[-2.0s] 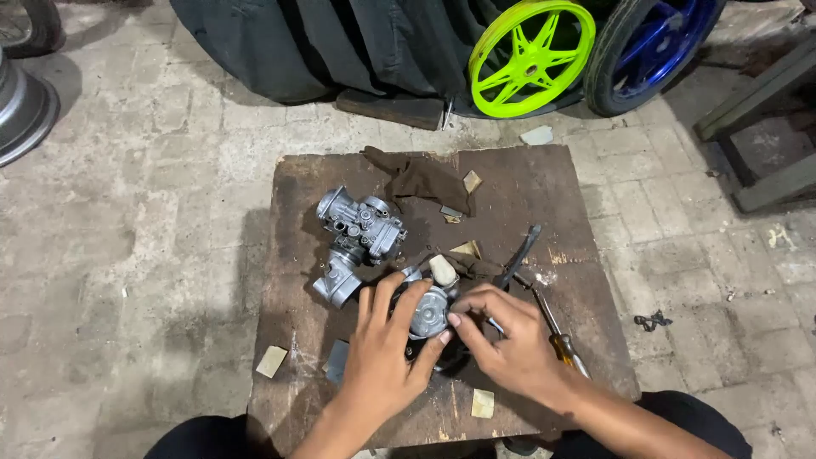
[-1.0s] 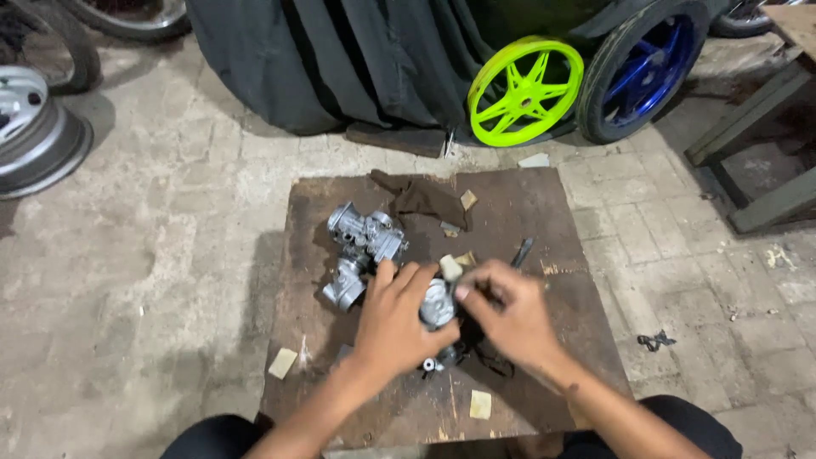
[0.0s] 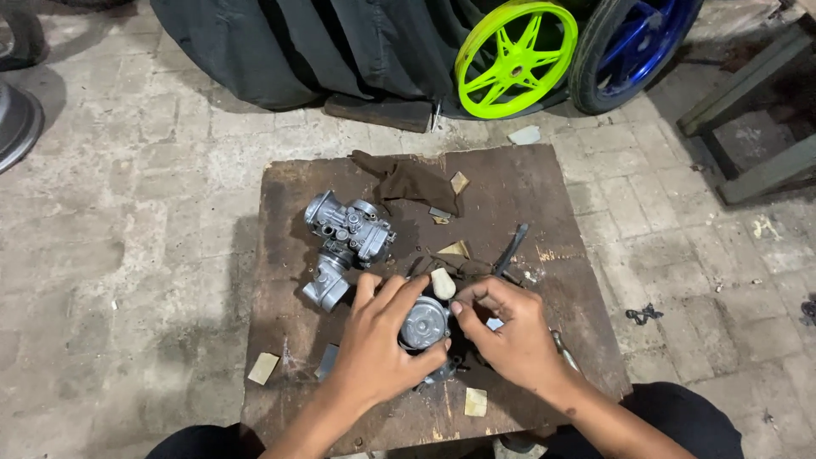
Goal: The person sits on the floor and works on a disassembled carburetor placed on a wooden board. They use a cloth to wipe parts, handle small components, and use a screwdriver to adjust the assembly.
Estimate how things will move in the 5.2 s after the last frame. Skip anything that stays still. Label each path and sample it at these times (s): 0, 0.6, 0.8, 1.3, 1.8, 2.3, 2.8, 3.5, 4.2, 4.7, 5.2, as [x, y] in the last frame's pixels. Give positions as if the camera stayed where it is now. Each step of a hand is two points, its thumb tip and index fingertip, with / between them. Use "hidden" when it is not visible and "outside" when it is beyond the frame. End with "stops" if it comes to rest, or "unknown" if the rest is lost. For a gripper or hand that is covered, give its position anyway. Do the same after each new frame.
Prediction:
right hand: [460, 311]/[459, 307] [467, 322]/[459, 311] [466, 314]/[459, 305] [477, 308]/[457, 305] [479, 308]/[457, 303] [473, 320]/[458, 315] [480, 311]/[457, 311] [465, 319]/[459, 303] [457, 321]/[456, 317] [472, 315]/[464, 304] [474, 322]/[453, 318]

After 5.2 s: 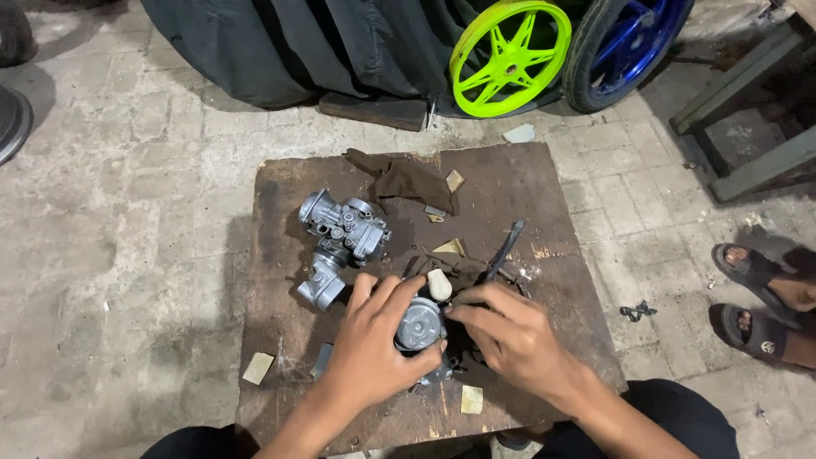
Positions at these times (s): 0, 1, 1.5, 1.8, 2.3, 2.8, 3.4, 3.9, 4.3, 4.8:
small metal screw: [446, 306] [452, 314] hidden hidden hidden hidden hidden [462, 306] [459, 300] [463, 285]
right hand: [470, 318]/[449, 314] [457, 327]/[463, 319] [462, 322]/[449, 309] [464, 320]/[449, 307] [466, 319]/[451, 311] [464, 318]/[452, 310] [468, 323]/[457, 314] [473, 312]/[463, 309] [472, 311]/[465, 311] [465, 291]/[466, 297]

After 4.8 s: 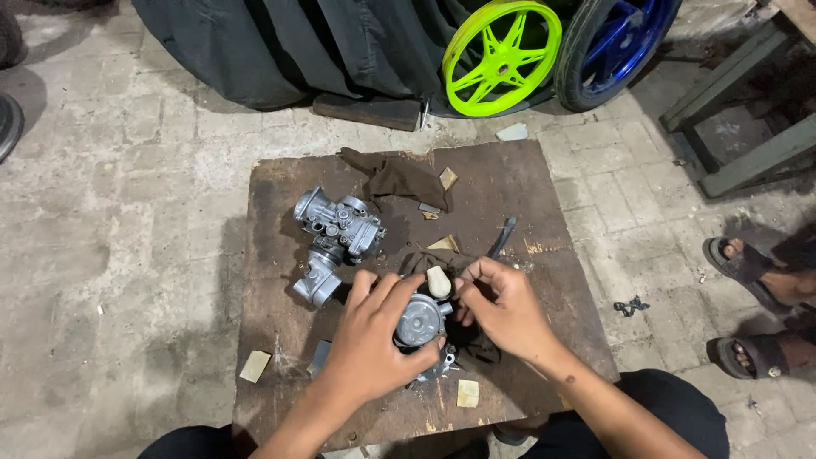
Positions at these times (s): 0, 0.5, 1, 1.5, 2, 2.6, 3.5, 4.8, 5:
small metal screw: [456, 282] [456, 279] [454, 286] [451, 284] [451, 295] [452, 296] [449, 312] hidden hidden
left hand: [434, 344]/[419, 278] [433, 342]/[417, 280] [433, 343]/[417, 277] [431, 346]/[424, 264] [418, 350]/[428, 264] [408, 355]/[432, 269] [420, 353]/[441, 274] stops
right hand: [459, 287]/[460, 293] [461, 286]/[460, 290] [464, 296]/[458, 286] [461, 291]/[455, 282] [461, 303]/[453, 296] [462, 306]/[450, 295] [463, 323]/[455, 318] [458, 321]/[462, 324] [460, 320]/[462, 322]

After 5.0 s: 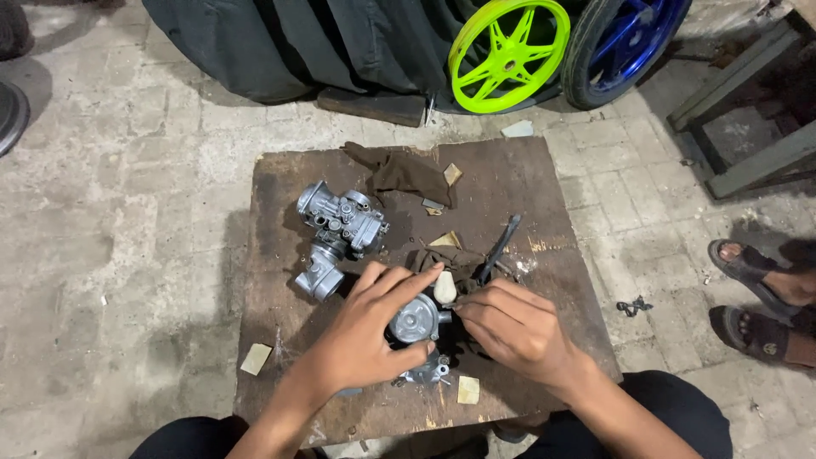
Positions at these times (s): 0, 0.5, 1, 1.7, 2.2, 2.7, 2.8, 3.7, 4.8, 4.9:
right hand: [462, 313]/[464, 315] [463, 315]/[465, 319] [461, 312]/[460, 313] [463, 316]/[458, 309] [464, 314]/[458, 308] [456, 316]/[452, 309] [456, 314]/[453, 311] [457, 313]/[455, 310] [482, 305]/[476, 289] [482, 308]/[473, 299]

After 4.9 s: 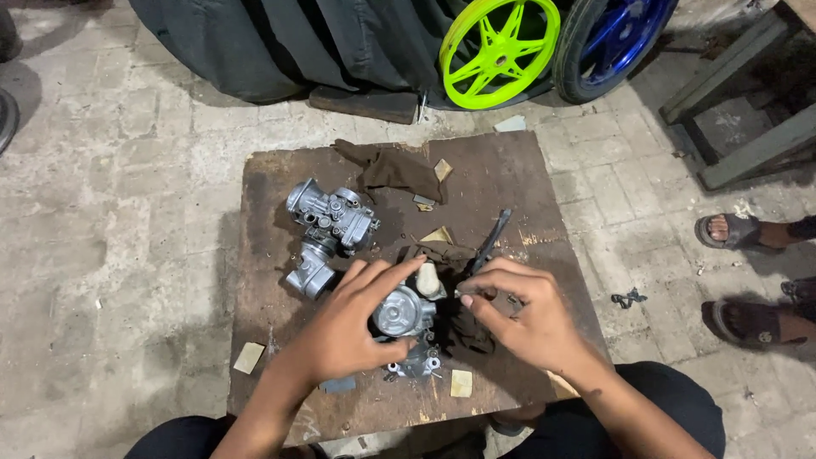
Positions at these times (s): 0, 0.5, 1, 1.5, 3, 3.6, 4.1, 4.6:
carburetor with round cap and white plastic part: [405, 320] [383, 314] [384, 308] [395, 302] stops
small metal screw: [458, 295] [428, 331] [422, 333] [423, 332] [421, 323] [423, 325] [420, 326] [416, 318]
left hand: [407, 351]/[422, 257] [362, 343]/[358, 251] [391, 316]/[370, 249] [402, 302]/[374, 241] [403, 295]/[377, 232] [404, 290]/[373, 229] stops
right hand: [470, 304]/[461, 295] [435, 338]/[435, 338] [428, 341]/[427, 338] [428, 338]/[429, 342] [425, 330]/[424, 330] [426, 335]/[422, 327] [424, 334]/[420, 326] [422, 327]/[421, 320]

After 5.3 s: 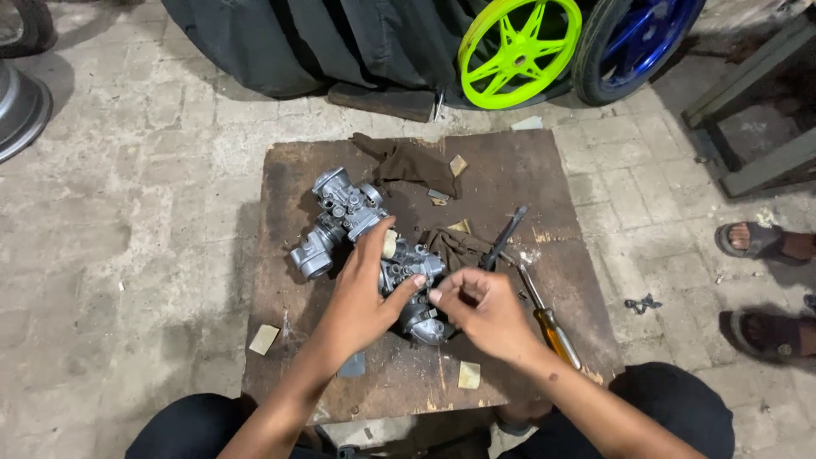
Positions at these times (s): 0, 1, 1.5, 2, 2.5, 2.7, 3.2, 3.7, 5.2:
small metal screw: [430, 292] [465, 279] hidden hidden hidden hidden hidden hidden hidden
small flat metal plate with hole: hidden hidden [494, 303] [477, 300] [448, 304] [443, 311] [446, 311] [450, 306] [441, 306]
right hand: [435, 298]/[438, 299] [477, 283]/[474, 279] [503, 319]/[499, 304] [481, 311]/[479, 298] [449, 306]/[451, 316] [449, 313]/[451, 316] [449, 322]/[441, 307] [452, 321]/[442, 310] [446, 308]/[446, 316]

